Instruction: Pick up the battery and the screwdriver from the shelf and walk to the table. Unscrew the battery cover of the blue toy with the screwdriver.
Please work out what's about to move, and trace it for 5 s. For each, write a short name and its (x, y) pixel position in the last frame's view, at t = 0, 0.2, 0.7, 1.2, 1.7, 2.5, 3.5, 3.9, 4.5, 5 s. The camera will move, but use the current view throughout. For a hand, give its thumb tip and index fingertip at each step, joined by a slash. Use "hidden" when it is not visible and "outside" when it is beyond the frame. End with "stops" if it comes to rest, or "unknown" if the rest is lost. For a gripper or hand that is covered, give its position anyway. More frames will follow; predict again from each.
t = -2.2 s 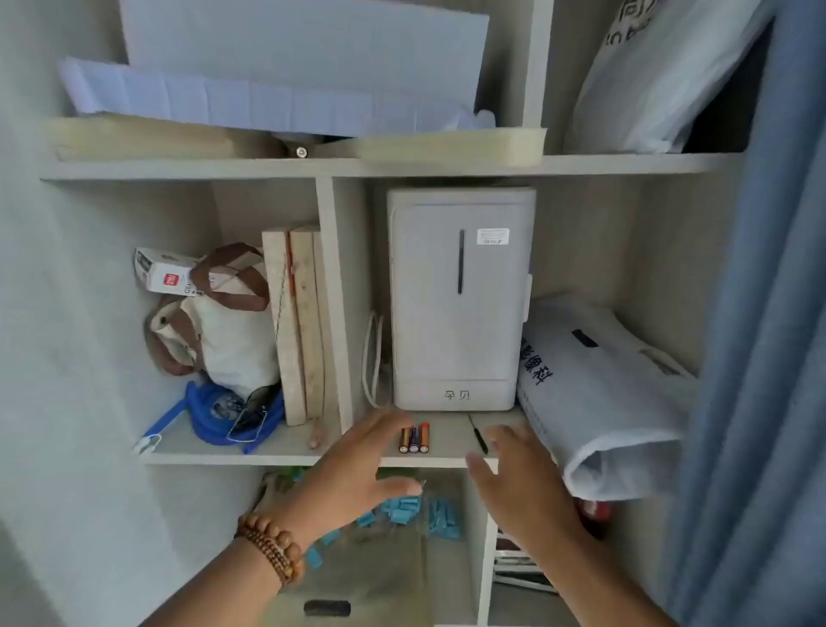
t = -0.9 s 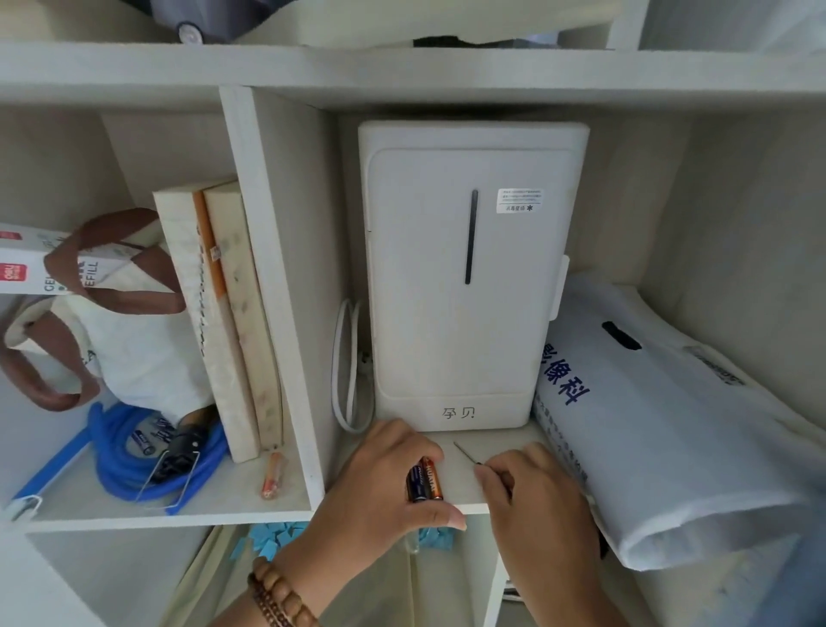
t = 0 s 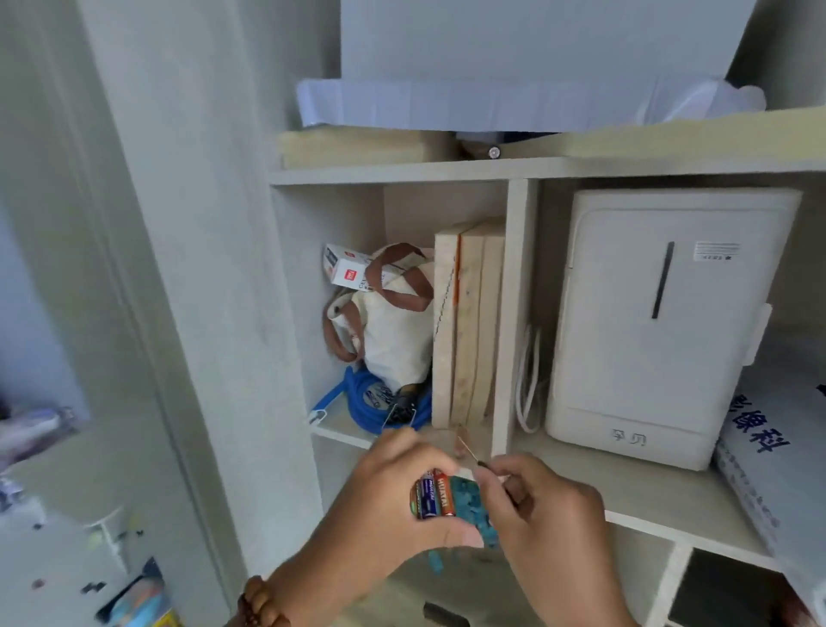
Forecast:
bunch of three batteries: (432, 496) (262, 512) outside outside outside outside outside (10, 386) (80, 479) (84, 482)
small black screwdriver: (484, 465) (329, 473) outside outside outside outside outside (27, 391) (91, 484) (96, 484)
left hand: (486, 548)/(459, 475) (318, 554)/(296, 485) outside outside outside outside outside (2, 394)/(23, 387) (73, 489)/(91, 477) (80, 491)/(95, 482)
right hand: (472, 480)/(481, 482) (326, 486)/(337, 494) outside outside outside outside outside (33, 402)/(28, 400) (101, 489)/(98, 492) (104, 492)/(98, 494)

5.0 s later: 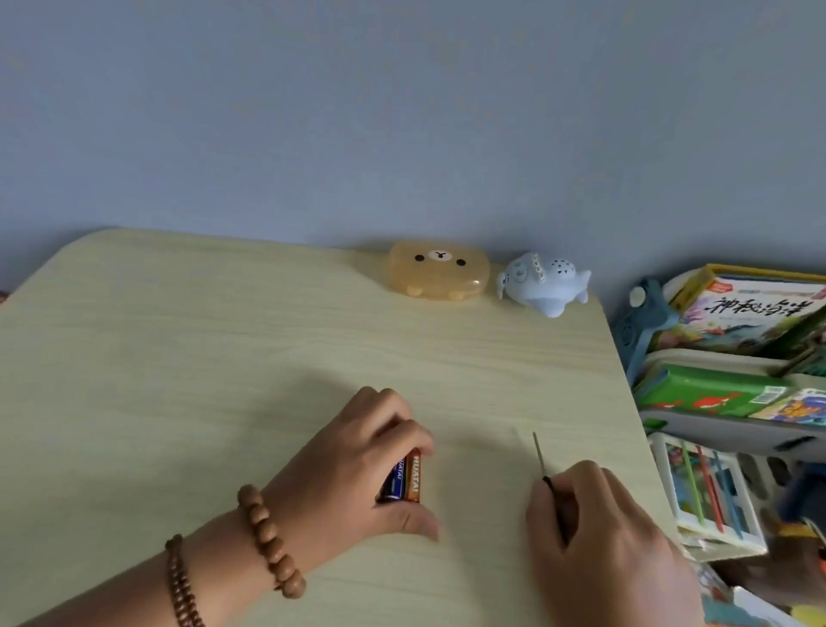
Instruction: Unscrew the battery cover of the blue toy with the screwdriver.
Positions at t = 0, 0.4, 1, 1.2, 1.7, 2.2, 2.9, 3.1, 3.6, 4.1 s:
bunch of three batteries: (401, 478) (401, 476) (392, 492) (392, 499) (387, 495) (385, 495) hidden hidden hidden hidden
small black screwdriver: (549, 483) (541, 460) (545, 519) (560, 547) (563, 570) (572, 568) (572, 568) (572, 568) (572, 568) (682, 508)
blue toy airplane: (543, 283) (543, 283) (543, 283) (543, 283) (543, 283) (540, 281) (538, 470) (522, 501) (498, 475) (493, 480)
blue battery cover: hidden hidden hidden hidden hidden hidden (541, 484) (529, 509) (497, 478) (498, 483)
left hand: (449, 533)/(428, 453) (448, 520)/(423, 455) (432, 547)/(425, 466) (431, 558)/(427, 475) (429, 552)/(431, 470) (432, 557)/(440, 455) (537, 607)/(555, 427) (545, 625)/(559, 451) (491, 540)/(520, 422) (491, 553)/(522, 426)
right hand: (546, 487)/(558, 513) (540, 482)/(553, 506) (533, 492)/(565, 526) (539, 508)/(573, 543) (544, 483)/(582, 499) (560, 319)/(546, 252) (587, 462)/(556, 536) (568, 477)/(554, 569) (543, 525)/(567, 499) (656, 487)/(656, 486)

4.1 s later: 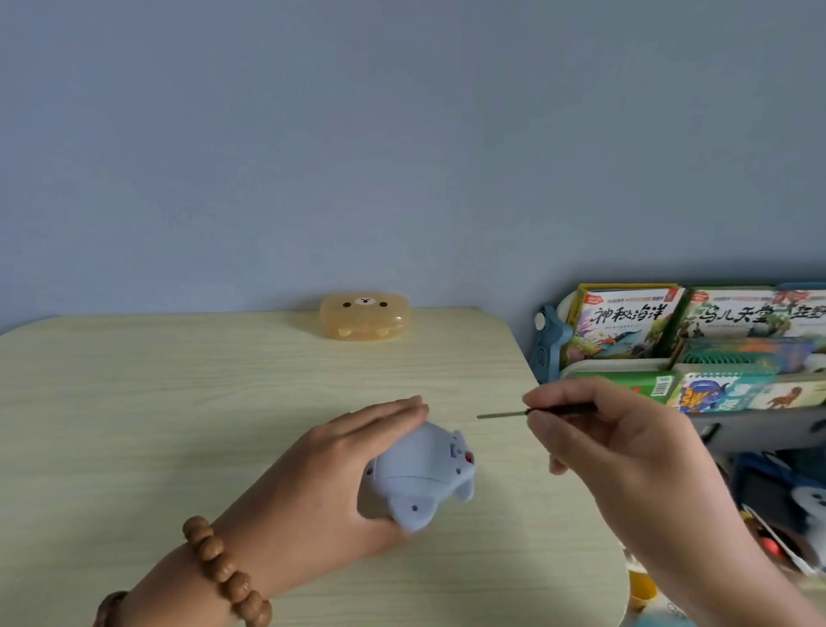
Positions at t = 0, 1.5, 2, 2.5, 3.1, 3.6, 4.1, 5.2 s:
small black screwdriver: (537, 411) (480, 419) (480, 436) (487, 438) (486, 435) (478, 444) (475, 449) (471, 453)
left hand: (417, 526)/(430, 402) (434, 506)/(436, 411) (436, 506)/(440, 410) (435, 504)/(441, 410) (438, 508)/(446, 412) (437, 507)/(442, 413) (434, 507)/(438, 412) (433, 504)/(434, 413)
right hand: (533, 419)/(529, 414) (453, 421)/(467, 405) (468, 423)/(479, 418) (469, 430)/(490, 424) (459, 425)/(501, 428) (455, 421)/(498, 423) (452, 415)/(495, 417) (448, 425)/(504, 433)

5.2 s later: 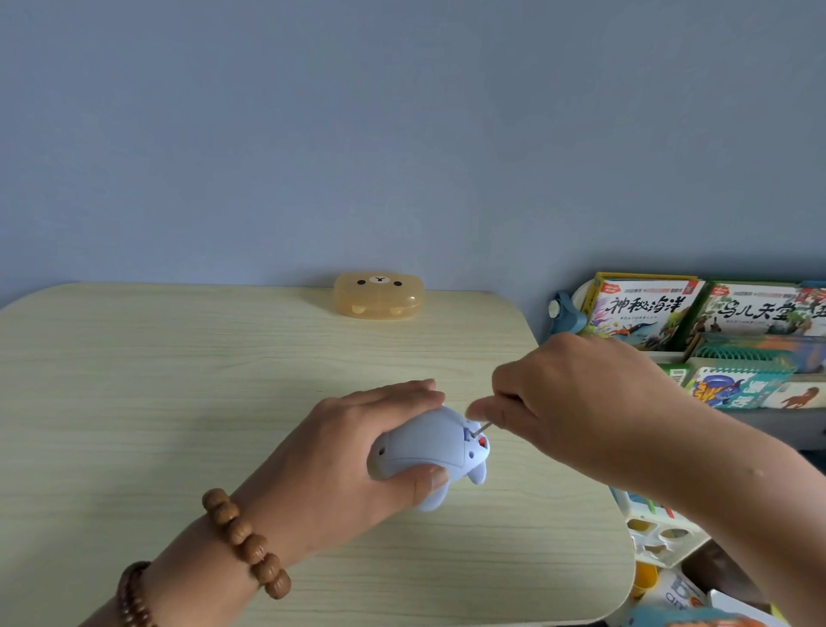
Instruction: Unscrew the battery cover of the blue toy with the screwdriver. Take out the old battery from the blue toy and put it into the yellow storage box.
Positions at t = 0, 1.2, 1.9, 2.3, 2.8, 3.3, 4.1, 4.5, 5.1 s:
small black screwdriver: (487, 425) hidden hidden hidden hidden hidden hidden hidden (542, 445)
blue toy airplane: (431, 451) (428, 454) (446, 453) (471, 432) (463, 443) (428, 444) (428, 447) (421, 442) (418, 441)
blue battery cover: (426, 440) (423, 442) (437, 428) (440, 431) (444, 435) (361, 373) (271, 421) (271, 429) (271, 445)
left hand: (445, 474)/(448, 388) (445, 480)/(447, 395) (479, 433)/(444, 408) (489, 421)/(453, 399) (483, 463)/(457, 404) (418, 379)/(369, 348) (321, 403)/(257, 400) (419, 477)/(391, 354) (429, 474)/(429, 378)
right hand: (463, 398)/(518, 409) (526, 411)/(548, 429) (432, 525)/(439, 426) (436, 521)/(443, 443) (448, 513)/(444, 420) (445, 521)/(447, 416) (441, 527)/(440, 420) (438, 498)/(437, 405) (383, 304)/(369, 261)

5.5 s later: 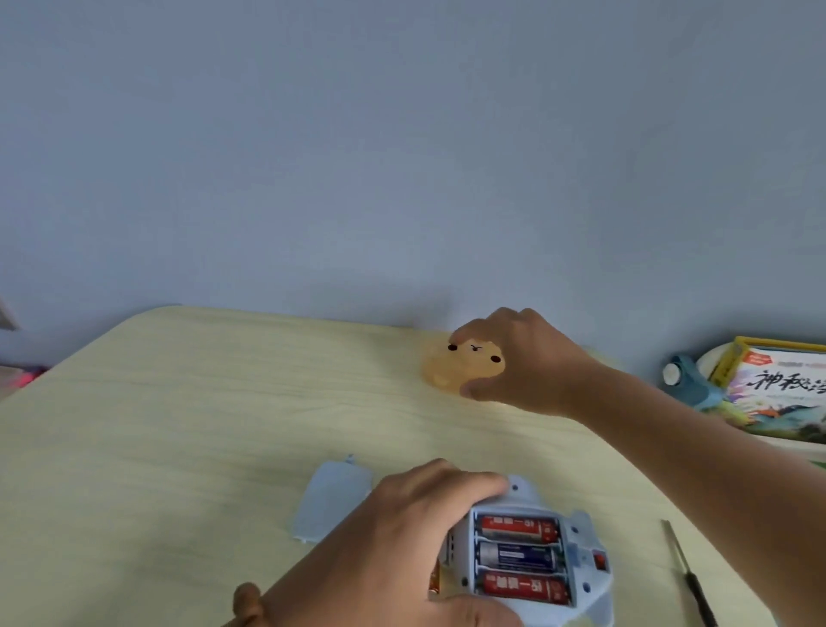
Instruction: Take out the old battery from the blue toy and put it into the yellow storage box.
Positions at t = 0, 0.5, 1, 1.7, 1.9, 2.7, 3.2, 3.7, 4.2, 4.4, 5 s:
blue toy airplane: (523, 558) (528, 561) (528, 561) (528, 561) (528, 561) (528, 561) (528, 561) (563, 581) (573, 596) (576, 585) (534, 571)
yellow bear storage box: (465, 363) (490, 377) (505, 407) (519, 372) (505, 392) (496, 422) (513, 435) stops
red battery: (518, 527) (518, 527) (518, 527) (518, 527) (518, 527) (518, 527) (518, 527) (534, 534) (554, 550) (565, 559) (537, 496)
left hand: (540, 626)/(526, 465) (498, 500)/(443, 342) (512, 435)/(489, 385) (518, 436)/(470, 346) (501, 445)/(466, 427) (480, 475)/(485, 460) (470, 473)/(490, 435) (584, 525)/(563, 504) (595, 542)/(577, 506) (584, 546)/(594, 535) (523, 431)/(532, 409)
right hand: (462, 390)/(451, 344) (483, 379)/(470, 329) (514, 403)/(477, 353) (529, 271)/(520, 295) (512, 305)/(506, 321) (495, 349)/(491, 362) outside/(530, 461) outside/(546, 533) outside/(546, 537) outside/(551, 550) outside/(551, 535)

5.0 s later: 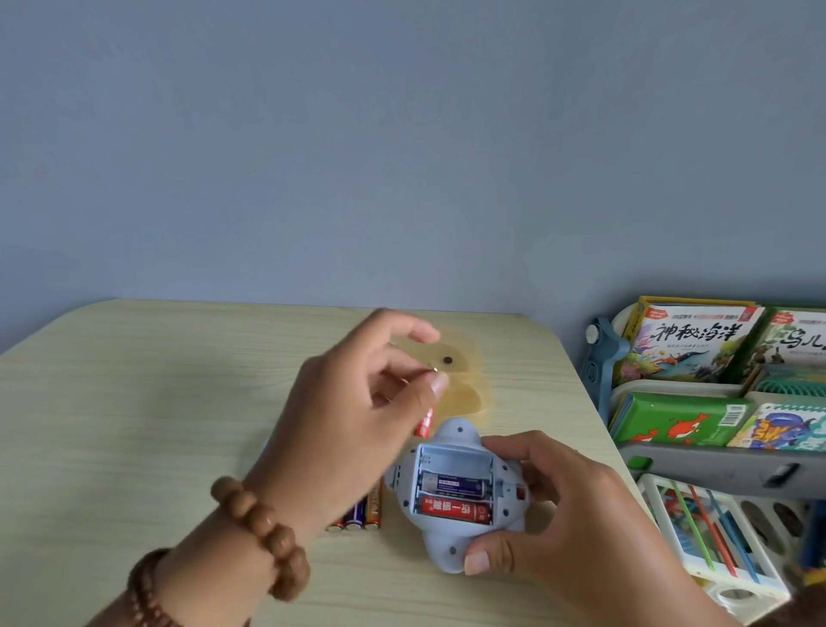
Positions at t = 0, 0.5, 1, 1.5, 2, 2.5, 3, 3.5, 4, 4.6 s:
red battery: (427, 407) (391, 366) (412, 398) stops
dark blue battery: (454, 485) (454, 485) (454, 485) (454, 485) (467, 481) (464, 482) (462, 486) (527, 406) (468, 375) (413, 385)
left hand: (440, 376)/(446, 356) (408, 393)/(409, 344) (400, 404)/(405, 400) (435, 567)/(454, 411) (442, 558)/(453, 441) (447, 561)/(457, 442) (439, 553)/(449, 438) (442, 569)/(448, 440) stops
right hand: (461, 596)/(470, 463) (457, 590)/(471, 462) (456, 590)/(468, 465) (457, 581)/(469, 465) (428, 464)/(418, 404) (422, 474)/(410, 420) (430, 502)/(440, 418) (503, 365)/(503, 337) (446, 353)/(446, 351) (397, 411)/(395, 369)

